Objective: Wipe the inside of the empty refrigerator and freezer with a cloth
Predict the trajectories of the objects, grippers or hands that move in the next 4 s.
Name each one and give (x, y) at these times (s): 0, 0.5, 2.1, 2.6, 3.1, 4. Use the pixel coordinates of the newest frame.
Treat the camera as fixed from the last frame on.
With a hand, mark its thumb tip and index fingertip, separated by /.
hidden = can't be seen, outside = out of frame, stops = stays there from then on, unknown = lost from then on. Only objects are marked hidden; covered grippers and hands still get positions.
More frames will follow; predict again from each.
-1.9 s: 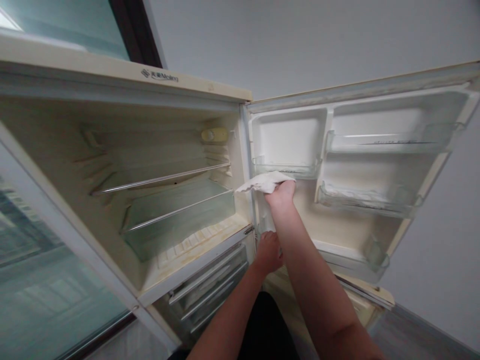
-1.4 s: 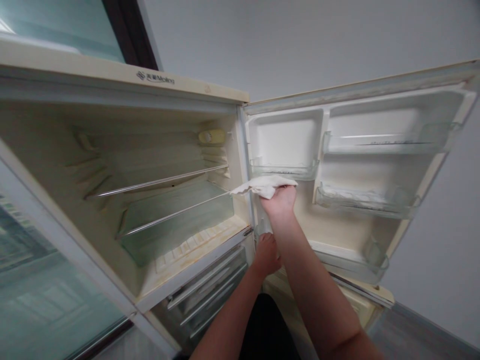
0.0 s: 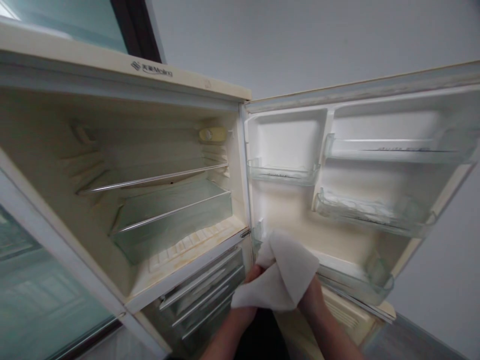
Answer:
white cleaning cloth: (279, 273) (275, 281) (253, 280) (300, 220) (366, 136) (390, 160)
left hand: (263, 269)/(272, 260) (258, 284)/(260, 276) (305, 312)/(304, 295) outside (295, 258)/(285, 251) (297, 254)/(286, 248)

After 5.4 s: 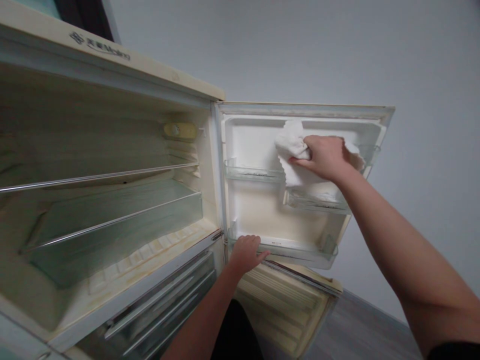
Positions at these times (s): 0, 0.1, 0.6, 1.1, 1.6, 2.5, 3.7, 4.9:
white cleaning cloth: (301, 155) (302, 156) (347, 156) (341, 155) (322, 150) (373, 94) (364, 163) (311, 190)
left hand: (267, 252)/(258, 247) (268, 251)/(258, 247) (269, 251)/(259, 247) (269, 251)/(260, 246) (270, 249)/(261, 246) (269, 251)/(260, 247) (261, 259)/(251, 254) (264, 257)/(254, 252)
right hand: (292, 160)/(302, 152) (293, 161)/(304, 153) (338, 163)/(351, 159) (319, 161)/(326, 152) (308, 158)/(304, 146) (326, 112)/(346, 74) (360, 165)/(356, 132) (321, 191)/(313, 183)

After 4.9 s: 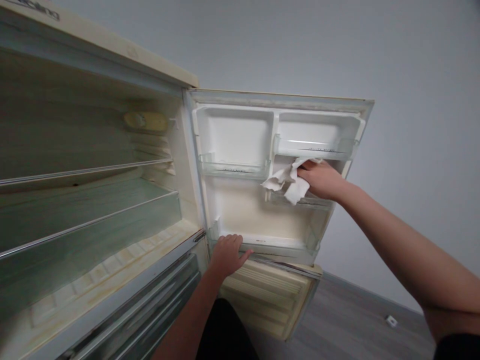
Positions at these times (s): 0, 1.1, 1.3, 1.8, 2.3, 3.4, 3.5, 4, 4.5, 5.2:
white cleaning cloth: (291, 181) (291, 185) (295, 189) (293, 198) (299, 197) (280, 218) (281, 218) (324, 221) (354, 184) (286, 194)
right hand: (300, 181)/(293, 175) (282, 194)/(277, 196) (294, 198)/(281, 197) (286, 240)/(273, 207) (302, 208)/(286, 198) (286, 202)/(261, 200) (288, 200)/(263, 195) (333, 209)/(309, 205) (337, 198)/(334, 177) (287, 196)/(291, 201)

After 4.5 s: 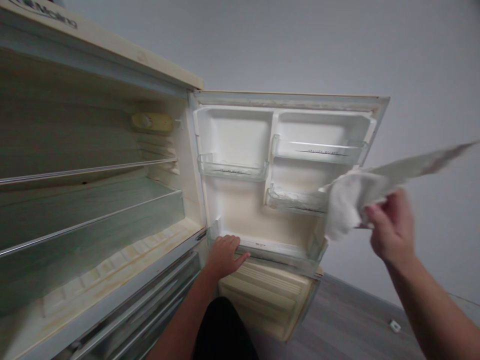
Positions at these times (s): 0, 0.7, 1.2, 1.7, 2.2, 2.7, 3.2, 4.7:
white cleaning cloth: (361, 192) (288, 199) (319, 186) (226, 193) (243, 190) (221, 194) (239, 225) (242, 229)
right hand: (342, 207)/(339, 183) (288, 201)/(292, 206) (328, 190)/(321, 177) (226, 207)/(222, 204) (241, 200)/(238, 195) (224, 203)/(221, 193) (246, 234)/(239, 232) (245, 243)/(236, 241)

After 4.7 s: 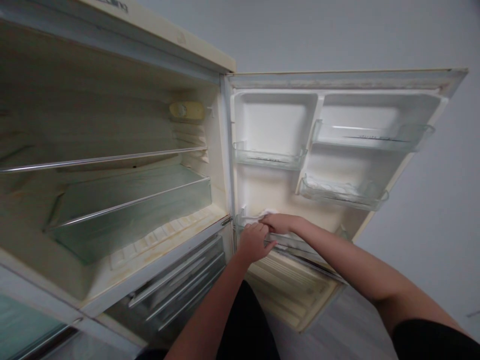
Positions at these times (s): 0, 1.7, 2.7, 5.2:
white cleaning cloth: (265, 217) (319, 250) (243, 235) (341, 252)
left hand: (276, 243)/(267, 236) (259, 241)/(246, 225) (249, 250)/(232, 236) (266, 236)/(261, 232)
right hand: (268, 230)/(259, 228) (303, 249)/(297, 242) (240, 233)/(241, 222) (348, 237)/(339, 231)

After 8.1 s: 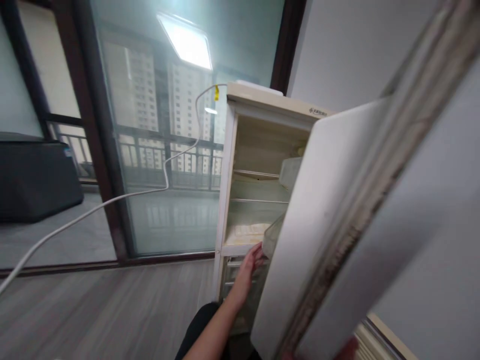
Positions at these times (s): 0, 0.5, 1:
white refrigerator door with clear shelves: (337, 225) (285, 187) (281, 178)
left hand: (251, 253)/(263, 244) (227, 251)/(213, 235) (241, 240)/(212, 227)

